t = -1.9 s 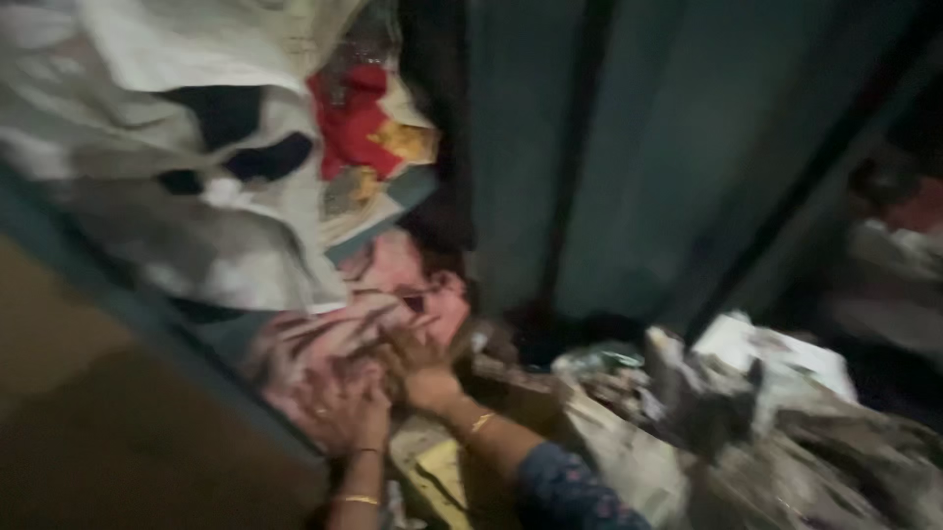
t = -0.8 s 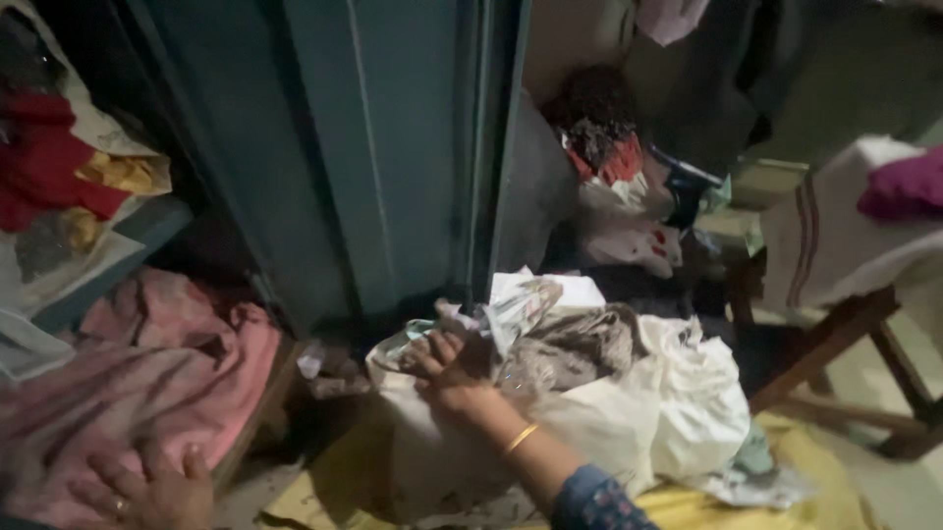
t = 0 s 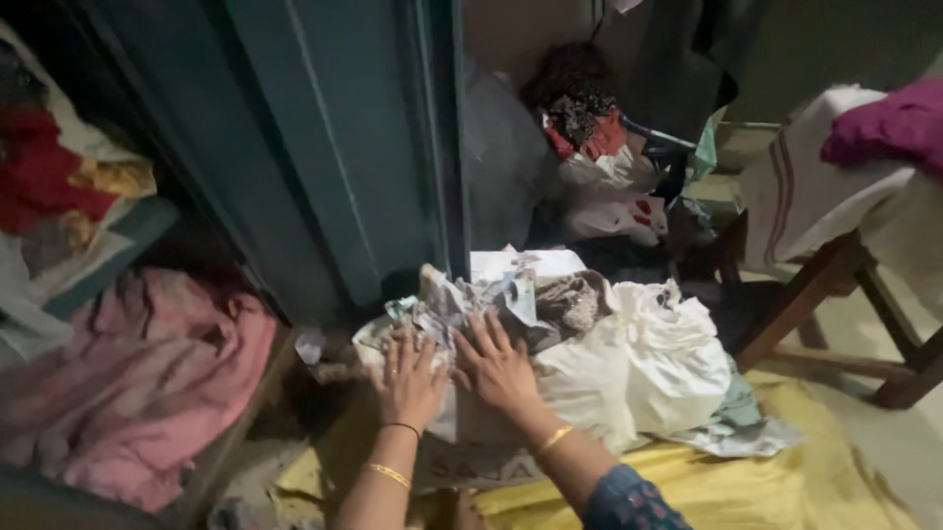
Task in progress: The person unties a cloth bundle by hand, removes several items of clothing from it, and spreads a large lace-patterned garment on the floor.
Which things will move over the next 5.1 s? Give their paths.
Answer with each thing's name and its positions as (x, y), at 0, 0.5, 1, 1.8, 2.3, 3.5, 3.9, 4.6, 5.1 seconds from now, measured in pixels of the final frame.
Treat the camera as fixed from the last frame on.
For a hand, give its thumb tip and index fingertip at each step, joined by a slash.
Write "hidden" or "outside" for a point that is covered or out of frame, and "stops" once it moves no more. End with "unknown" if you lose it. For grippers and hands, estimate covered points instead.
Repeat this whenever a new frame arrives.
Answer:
cream cloth bag stuffed with clothes: (494, 375) (494, 375) (494, 375) (494, 375) (496, 451) (507, 446) stops
left hand: (447, 370)/(431, 338) (485, 449)/(472, 406) (520, 499)/(505, 442) outside/(522, 527) outside/(497, 479) (500, 452)/(496, 428) (519, 465)/(509, 437) (509, 452)/(507, 444) (516, 448)/(513, 445)
right hand: (455, 375)/(459, 333) (496, 410)/(476, 373) (537, 502)/(515, 442) outside/(550, 529) outside/(576, 472) (594, 429)/(581, 419) (527, 487)/(528, 469) (531, 452)/(534, 439) (535, 450)/(534, 441)

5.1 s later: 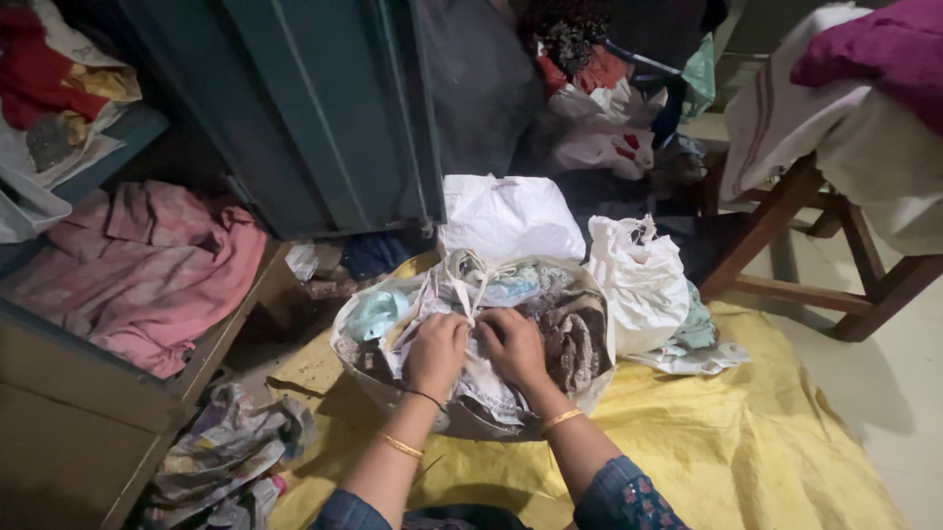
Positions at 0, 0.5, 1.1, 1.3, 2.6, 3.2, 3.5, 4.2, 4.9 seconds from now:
left hand: (465, 326)/(464, 323) (468, 329)/(465, 317) (460, 323)/(464, 318) (468, 326)/(466, 320) (468, 332)/(462, 328) (469, 327)/(469, 319) (478, 331)/(475, 327) (478, 339)/(472, 324) (460, 319)/(456, 321)
right hand: (481, 328)/(482, 321) (481, 329)/(481, 315) (480, 328)/(480, 315) (476, 328)/(480, 317) (481, 333)/(485, 327) (487, 327)/(492, 321) (487, 328)/(490, 322) (487, 325)/(484, 311) (490, 313)/(489, 296)

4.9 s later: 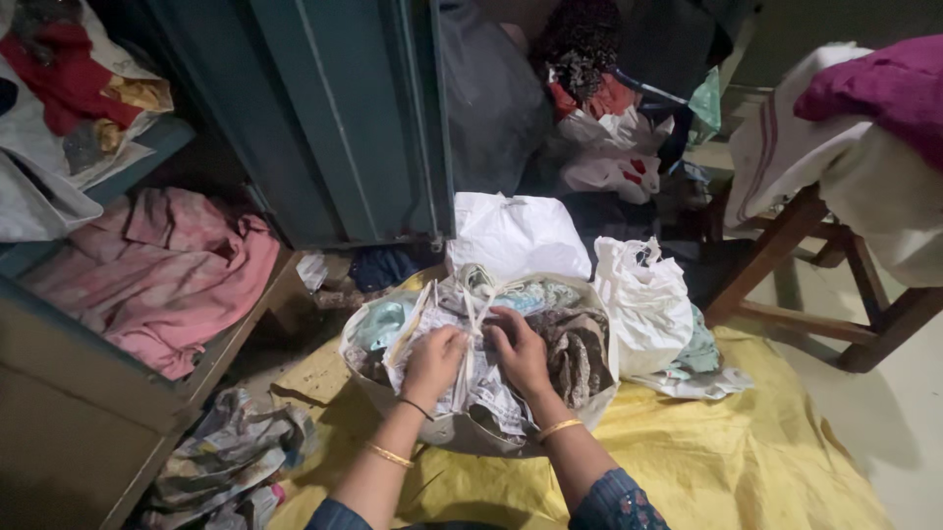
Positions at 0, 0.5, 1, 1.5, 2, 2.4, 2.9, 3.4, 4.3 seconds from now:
left hand: (465, 335)/(460, 337) (463, 338)/(460, 357) (490, 363)/(491, 355) (463, 337)/(465, 329) (475, 341)/(467, 327) (473, 346)/(470, 337) (473, 343)/(470, 336) (473, 341)/(469, 337) (469, 349)/(465, 342)
right hand: (494, 330)/(493, 313) (481, 330)/(490, 310) (501, 328)/(488, 328) (491, 339)/(486, 332) (492, 335)/(489, 326) (488, 345)/(490, 334) (483, 342)/(482, 334) stops

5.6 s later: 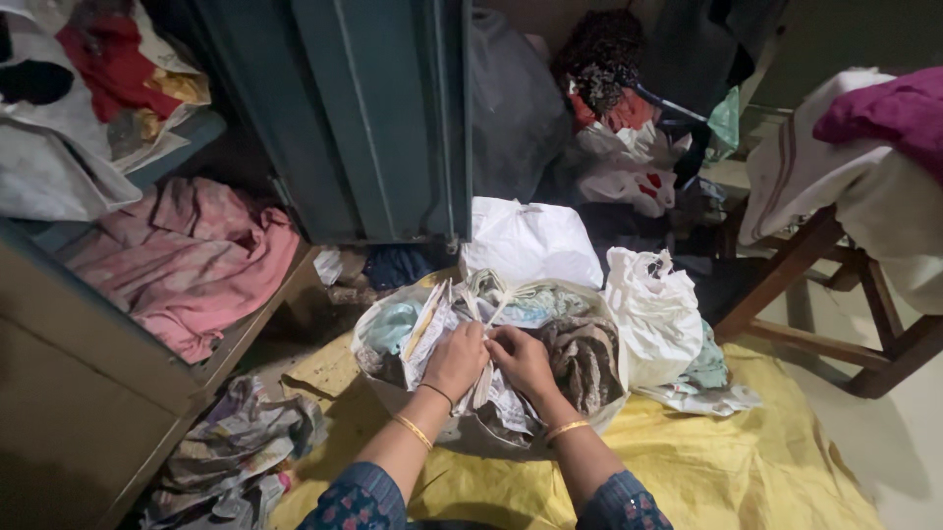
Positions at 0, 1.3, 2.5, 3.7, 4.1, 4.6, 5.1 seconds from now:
right hand: (488, 344)/(491, 336) (494, 343)/(500, 332) (515, 339)/(515, 336) (503, 349)/(503, 341) stops

